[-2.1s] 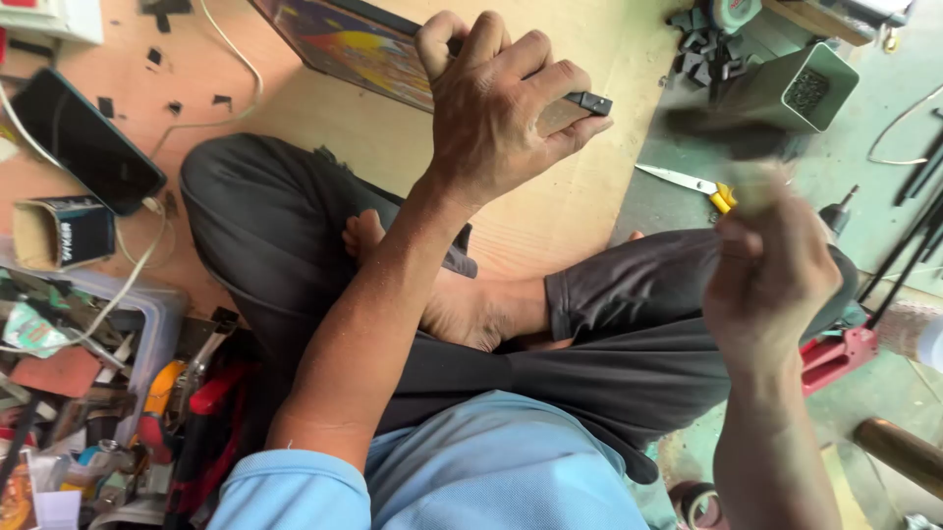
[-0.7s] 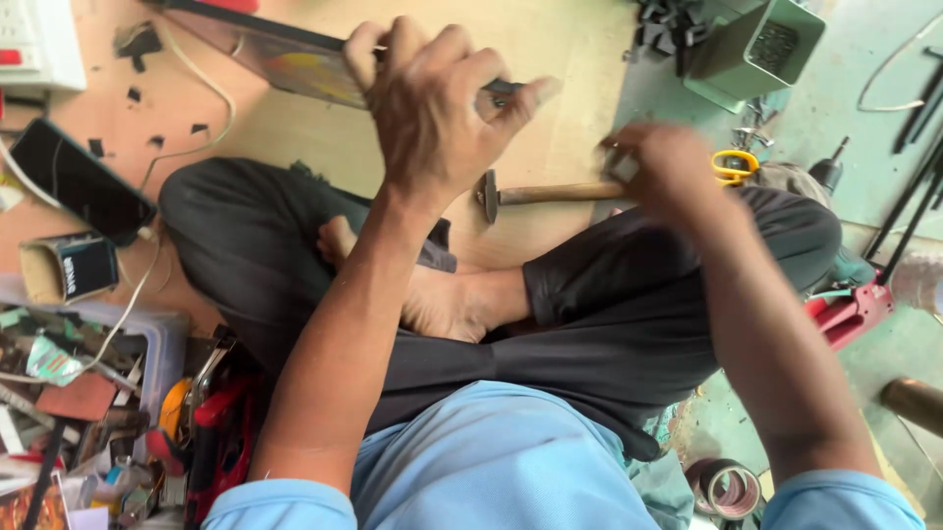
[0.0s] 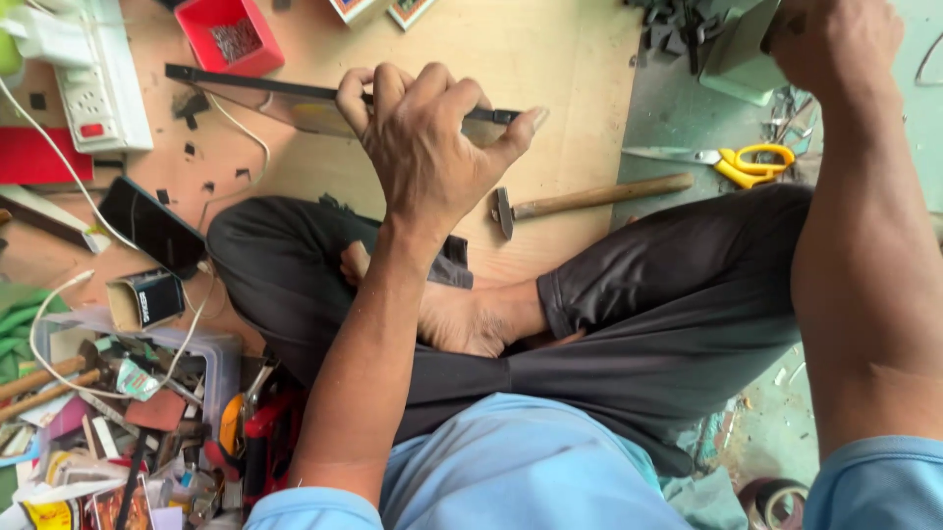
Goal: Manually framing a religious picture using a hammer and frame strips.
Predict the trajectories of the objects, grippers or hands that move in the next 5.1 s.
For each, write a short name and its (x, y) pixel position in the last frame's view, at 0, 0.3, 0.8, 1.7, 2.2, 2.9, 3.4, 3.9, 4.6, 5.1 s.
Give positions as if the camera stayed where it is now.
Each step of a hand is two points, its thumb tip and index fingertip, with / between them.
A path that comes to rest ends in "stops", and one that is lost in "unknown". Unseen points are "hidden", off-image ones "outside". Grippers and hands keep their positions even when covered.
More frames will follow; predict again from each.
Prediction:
black-framed religious picture: (327, 110) (317, 119) (330, 116) (513, 107) (493, 123) (467, 105) (488, 103) (482, 95) (479, 111) (501, 97)
wooden-handled hammer: (589, 197) (589, 197) (589, 197) (589, 197) (589, 197) (589, 197) (589, 197) (583, 194) (647, 150) (725, 113)
left hand: (541, 108)/(480, 115) (516, 103)/(495, 105) (515, 138)/(511, 73) (413, 118)/(390, 109) (402, 114)/(394, 99) (385, 118)/(378, 94) (395, 115)/(384, 116) (388, 110)/(377, 115) (401, 105)/(391, 110) (393, 103)/(386, 106)
right hand: (800, 28)/(798, 19) (806, 18)/(794, 12) (799, 9)/outside (853, 9)/(855, 4) outside/(877, 2) (401, 101)/(402, 84) (393, 132)/(357, 116) (613, 214)/(593, 175) (665, 218)/(664, 156) (718, 182)/(672, 148)

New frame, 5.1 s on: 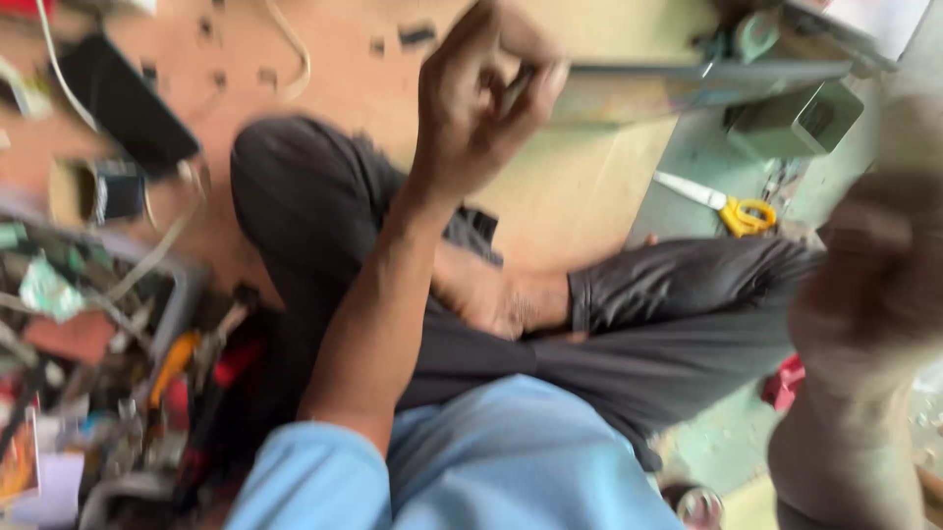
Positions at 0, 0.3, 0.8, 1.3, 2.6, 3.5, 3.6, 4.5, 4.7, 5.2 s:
black-framed religious picture: (670, 88) (662, 103) (671, 86) (601, 71) (680, 74) (659, 31) (665, 26) (644, 28) (627, 27) (596, 23)
wooden-handled hammer: (906, 162) (900, 152) (666, 109) (649, 212) (722, 174) stops
left hand: (550, 56)/(548, 56) (549, 76)/(544, 56) (540, 68)/(538, 41) (468, 2)/outside (863, 96)/(839, 57) (833, 69)/(806, 17) (835, 69)/(811, 16) (818, 100)/(806, 36) (786, 106)/(780, 30) (778, 75)/(736, 54)
right hand: (829, 223)/(808, 183) (752, 220)/(743, 190) (765, 162)/(755, 113) (643, 228)/(645, 206) (831, 333)/(809, 313) (756, 278)/(751, 266) (738, 269)/(734, 258) (746, 110)/(748, 105) (786, 70)/(788, 67) (762, 116)/(777, 103)

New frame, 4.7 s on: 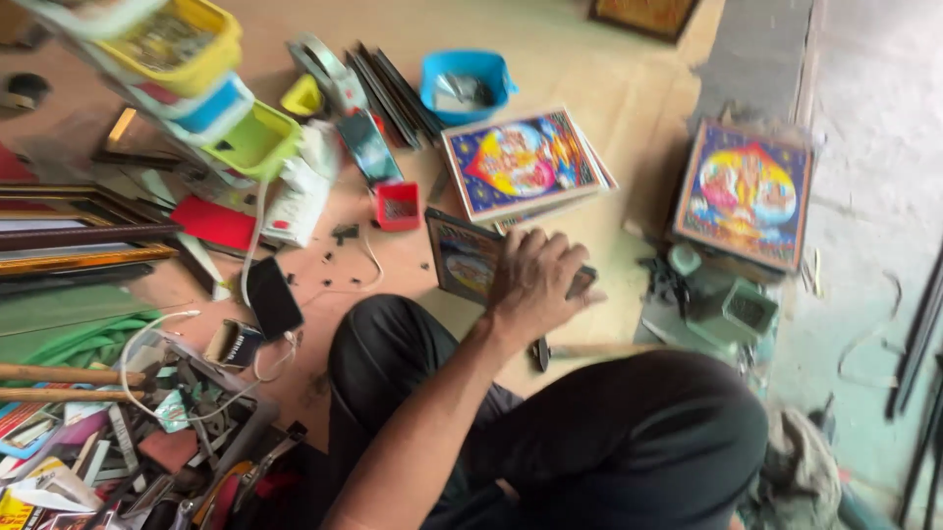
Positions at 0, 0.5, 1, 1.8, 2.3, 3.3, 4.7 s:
black-framed religious picture: (494, 265) (469, 264) (481, 270) (464, 266) (464, 249) (476, 253) (489, 256)
left hand: (599, 296)/(576, 259) (584, 280)/(558, 272) (589, 281)/(581, 276) (569, 293)/(544, 256) (580, 289)/(550, 257) (594, 300)/(554, 265) (566, 285)/(583, 269)
right hand: (654, 281)/(659, 280) (665, 313)/(674, 304) (650, 285)/(657, 275) (740, 269)/(737, 263) (588, 273)/(587, 254) (744, 228)/(747, 216) (753, 301)/(760, 297)

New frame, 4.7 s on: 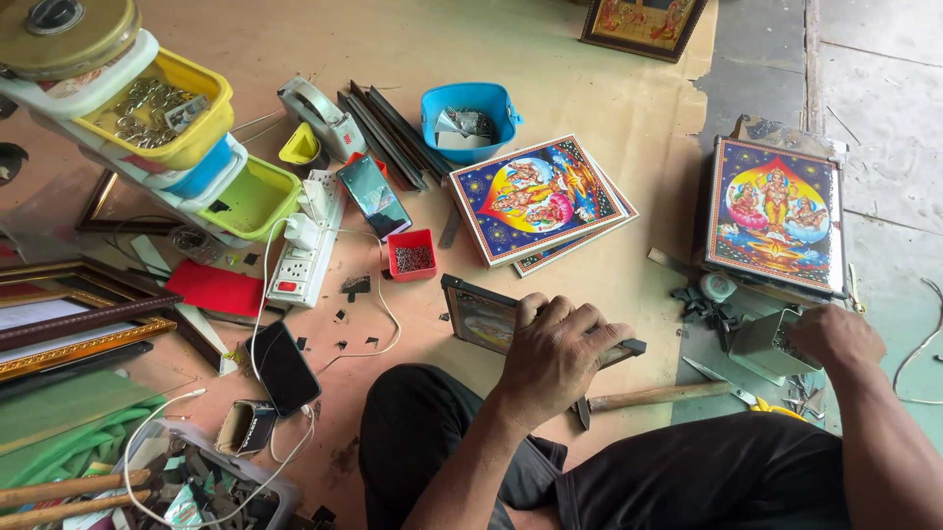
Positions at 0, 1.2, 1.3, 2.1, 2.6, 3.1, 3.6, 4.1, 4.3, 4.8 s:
black-framed religious picture: (519, 324) (484, 323) (477, 321) (474, 314) (475, 324) (458, 330) (458, 336) (452, 334) (448, 335) (444, 335)
wooden-handled hammer: (651, 396) (651, 396) (651, 396) (651, 396) (651, 396) (649, 414) (653, 362) (678, 353) (694, 347) (695, 463)
small black corner piece: hidden (634, 336) (617, 337) (580, 328) (586, 337) (570, 336) stops
left hand: (609, 351)/(627, 333) (605, 350)/(587, 325) (605, 344)/(581, 324) (603, 343)/(577, 322) (602, 345)/(574, 327) (582, 343)/(559, 328) (581, 347)/(553, 334) (575, 343)/(548, 328) (579, 345)/(549, 333) (567, 345)/(542, 325)
right hand: (796, 329)/(802, 323) (641, 321)/(642, 324) (621, 331)/(623, 328) (590, 325)/(594, 319) (603, 336)/(607, 330) (648, 424)/(639, 419) (655, 369)/(647, 355) (702, 398)/(695, 378) (699, 396)/(675, 366) (676, 505)/(674, 494)

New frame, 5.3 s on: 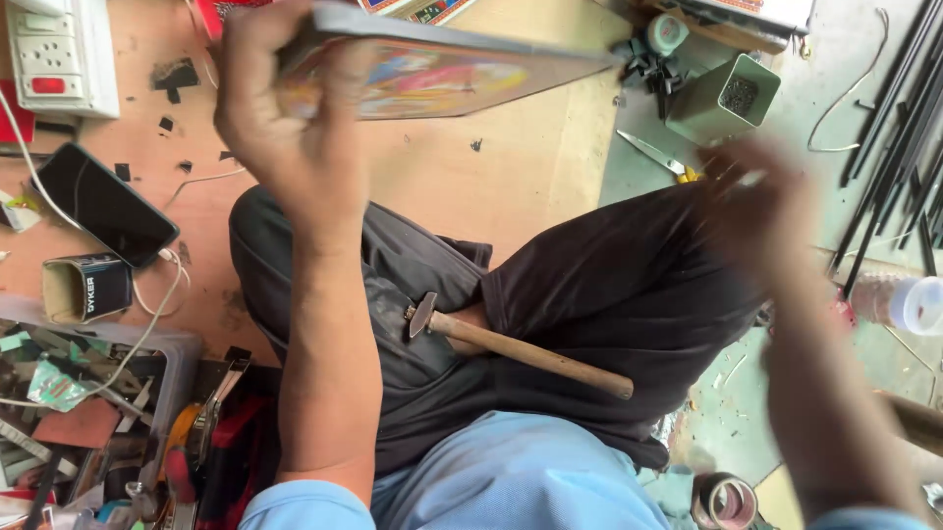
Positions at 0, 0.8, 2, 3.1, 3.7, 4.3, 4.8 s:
black-framed religious picture: (442, 74) (447, 128) (482, 119) (408, 95) (436, 107) (427, 134) (414, 117)
wooden-handled hammer: (519, 350) (519, 350) (519, 350) (519, 350) (519, 350) (532, 232) (469, 132)
small black corner piece: (531, 80) (609, 46) (647, 35) (565, 28) (582, 41) (580, 52) (569, 39)
left hand: (392, 62)/(355, 41) (373, 131)/(374, 134) (373, 139)/(371, 134) (355, 131)/(357, 117) (369, 135)/(364, 131) stops
right hand: (708, 177)/(691, 151) (711, 88)/(723, 84) (755, 77)/(754, 75) (365, 117)/(370, 110) (391, 165)/(359, 135) (534, 281)/(523, 243) (503, 165)/(486, 118)

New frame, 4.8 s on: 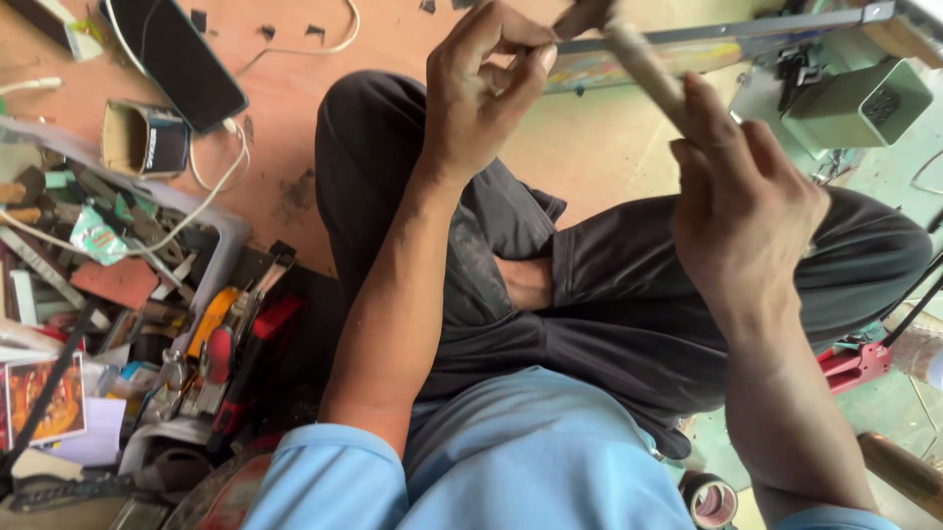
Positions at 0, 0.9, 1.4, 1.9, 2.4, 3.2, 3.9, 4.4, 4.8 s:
black-framed religious picture: (685, 52) (696, 53) (801, 14) outside outside outside hidden hidden hidden
wooden-handled hammer: (663, 88) (709, 116) (620, 303) (713, 342) stops
grey cloth rag: hidden hidden hidden (917, 325) (917, 325) (917, 325) (917, 325) (867, 289) (753, 223)
small black corner piece: (877, 12) (902, 6) outside hidden hidden hidden hidden hidden hidden
left hand: (545, 49)/(544, 46) (550, 48)/(538, 32) (615, 10)/outside outside outside outside outside outside outside
right hand: (705, 141)/(721, 80) (681, 153)/(685, 83) (605, 319)/(605, 271) (631, 264)/(639, 251) (611, 226)/(606, 208) (609, 237)/(613, 220) (829, 253)/(853, 231) (830, 329)/(863, 311) unknown

